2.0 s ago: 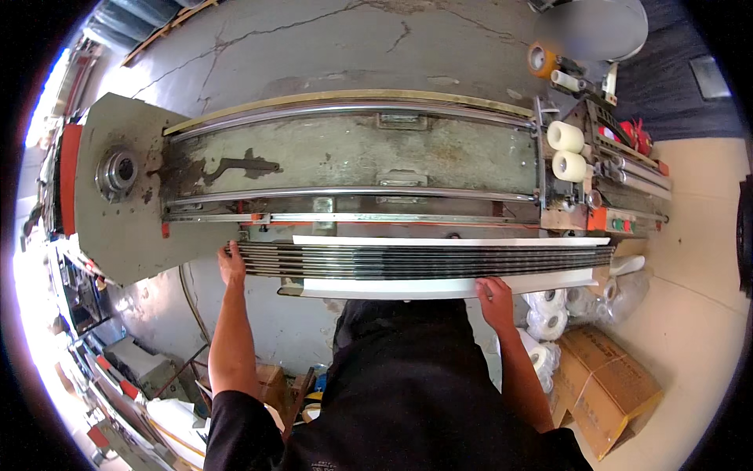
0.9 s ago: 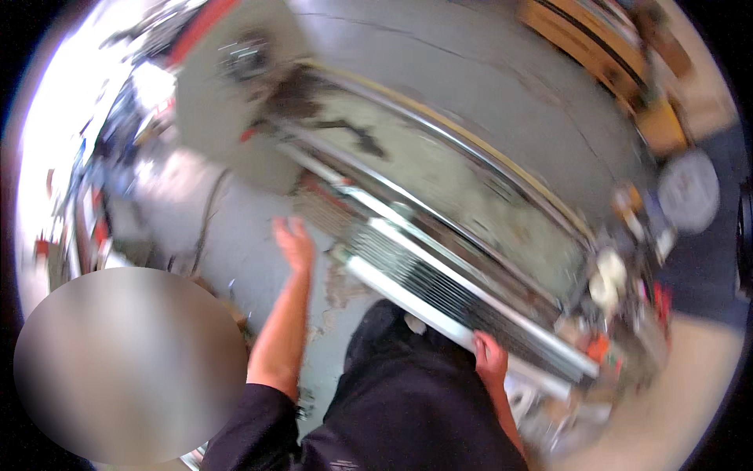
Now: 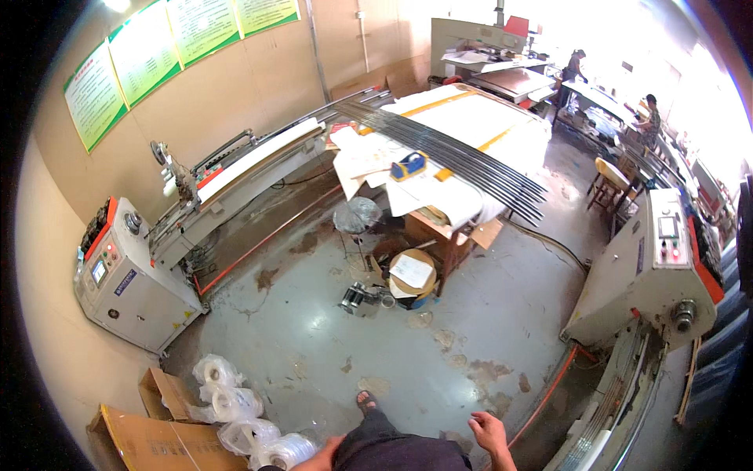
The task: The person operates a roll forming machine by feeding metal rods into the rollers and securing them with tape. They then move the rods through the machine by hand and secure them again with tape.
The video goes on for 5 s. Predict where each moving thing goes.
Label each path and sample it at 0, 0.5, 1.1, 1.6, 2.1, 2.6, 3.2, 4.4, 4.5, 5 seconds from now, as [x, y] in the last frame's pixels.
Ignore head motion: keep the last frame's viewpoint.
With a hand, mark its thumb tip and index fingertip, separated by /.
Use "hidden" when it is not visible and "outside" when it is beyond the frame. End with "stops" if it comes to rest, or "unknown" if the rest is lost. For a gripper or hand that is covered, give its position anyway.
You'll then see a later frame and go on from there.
bundle of dark metal rods: [442, 155] [442, 155] [442, 155] [442, 155] [404, 166] [396, 168] [393, 160] [466, 443] [472, 449] [489, 469]
left hand: [347, 435]/[346, 441] [284, 337]/[286, 339] [281, 187]/[284, 189] [342, 116]/[344, 122] [350, 118]/[353, 122] [337, 103]/[340, 106] [296, 97]/[300, 99] [531, 262]/[539, 255] [562, 277]/[560, 283] [611, 345]/[604, 352]
right hand: [469, 421]/[474, 414] [356, 327]/[356, 328] [275, 77]/[281, 69] [310, 133]/[312, 138] [384, 145]/[385, 147] [420, 147]/[421, 147] [393, 125]/[399, 124] outside/[508, 469] outside outside

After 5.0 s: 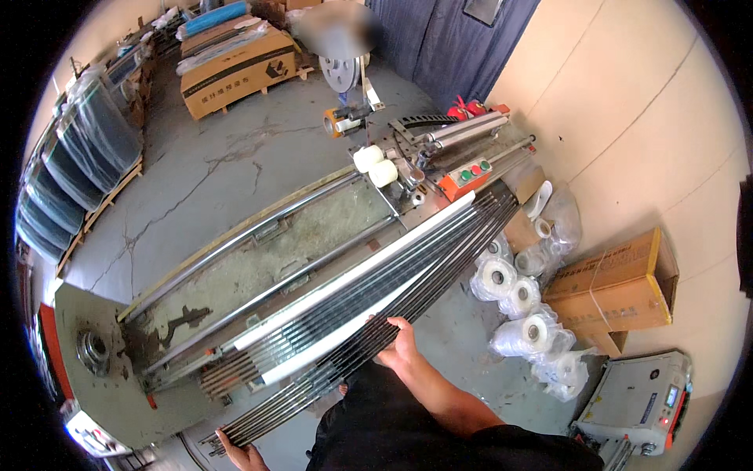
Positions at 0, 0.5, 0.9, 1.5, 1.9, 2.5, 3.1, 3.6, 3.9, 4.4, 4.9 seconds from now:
bundle of dark metal rods: [371, 339] [369, 311] [368, 314] [358, 322] [353, 327] [350, 332] [351, 327] [397, 300] stops
single long dark metal rod: hidden hidden hidden hidden hidden hidden hidden [365, 258] [412, 181] [411, 157] [399, 161]
left hand: [215, 432]/[221, 422] [215, 393]/[222, 386] [215, 381]/[222, 375] [218, 375]/[224, 369] [225, 372]/[232, 369] [233, 379]/[236, 378] [229, 382]/[225, 386] [244, 324]/[246, 330] [283, 240]/[280, 256] [299, 206]/[297, 212] [313, 179]/[305, 172]
right hand: [389, 318]/[371, 317] [384, 291]/[369, 289] [387, 290]/[377, 286] [386, 280]/[376, 281] [356, 311]/[366, 290] [340, 337]/[329, 328] [339, 337]/[328, 333] [377, 254]/[364, 249] [407, 178]/[396, 172] [405, 162]/[399, 155] [400, 167]/[393, 160]

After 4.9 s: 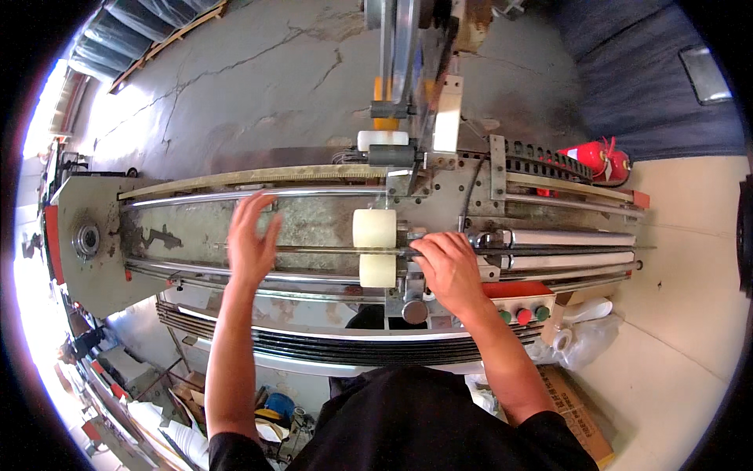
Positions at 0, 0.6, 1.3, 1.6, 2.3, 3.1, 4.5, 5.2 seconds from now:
single long dark metal rod: [424, 251] [435, 269] [426, 287] [428, 285] [425, 270] [432, 264] [448, 249] [448, 245]
left hand: [278, 216]/[274, 198] [369, 194]/[369, 195] [355, 255]/[349, 262] [354, 254]/[348, 263] [367, 282]/[361, 274] [371, 277]/[365, 242] [374, 290]/[373, 239] [374, 280]/[376, 237]
right hand: [418, 260]/[416, 245] [420, 275]/[416, 263] [418, 294]/[416, 280] [418, 293]/[416, 279] [421, 279]/[417, 263] [420, 275]/[418, 260] [438, 254]/[442, 248] [522, 327]/[540, 304]

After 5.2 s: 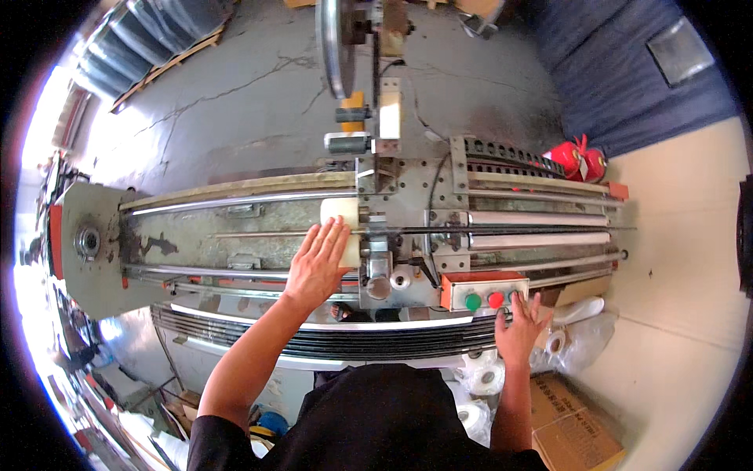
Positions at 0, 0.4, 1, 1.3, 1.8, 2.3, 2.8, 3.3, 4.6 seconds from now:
single long dark metal rod: [412, 231] [401, 230] [385, 230] [327, 219] [233, 220] [189, 224] [195, 222] [188, 222] [182, 221]
right hand: [500, 313]/[516, 290] [424, 334]/[422, 314] [380, 345]/[371, 333] [327, 334]/[320, 327] [223, 330]/[221, 319] [178, 321]/[170, 302] [422, 197]/[448, 192] [433, 196]/[453, 190] [401, 207]/[427, 187]

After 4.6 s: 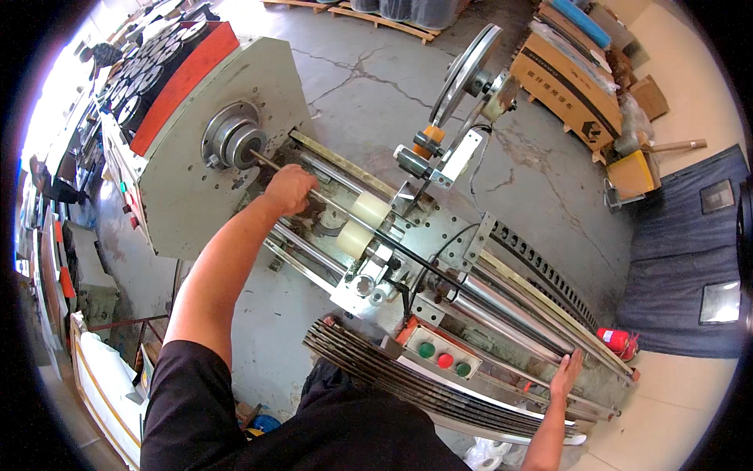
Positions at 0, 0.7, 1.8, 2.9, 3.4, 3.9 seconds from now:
single long dark metal rod: [412, 254] [404, 250] [394, 246] [381, 240] [370, 232] [370, 232]
left hand: [303, 203]/[312, 190] [332, 225]/[346, 214] [324, 224]/[332, 210] [299, 209]/[305, 192] [333, 232]/[346, 210] [269, 186]/[279, 170]
right hand: [566, 355]/[578, 348] [536, 345]/[551, 331] [479, 321]/[503, 306] [467, 311]/[491, 300] [397, 273]/[425, 261] [373, 256]/[406, 248]

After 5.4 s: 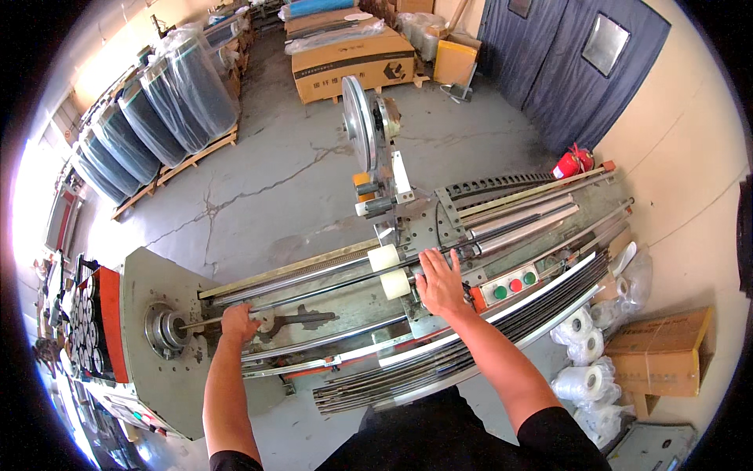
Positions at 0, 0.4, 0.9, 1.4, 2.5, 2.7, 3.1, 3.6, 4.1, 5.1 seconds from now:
single long dark metal rod: [367, 276] [366, 275] [371, 276] [371, 278] [369, 278] [366, 278] [365, 278] [364, 277] [358, 281] [337, 285]
left hand: [261, 324]/[251, 307] [324, 305]/[314, 289] [368, 297]/[360, 275] [287, 318]/[282, 305] [353, 303]/[344, 280] [316, 310]/[308, 289] [280, 316]/[268, 306] [349, 303]/[339, 279] [353, 303]/[346, 276] [269, 318]/[262, 303]

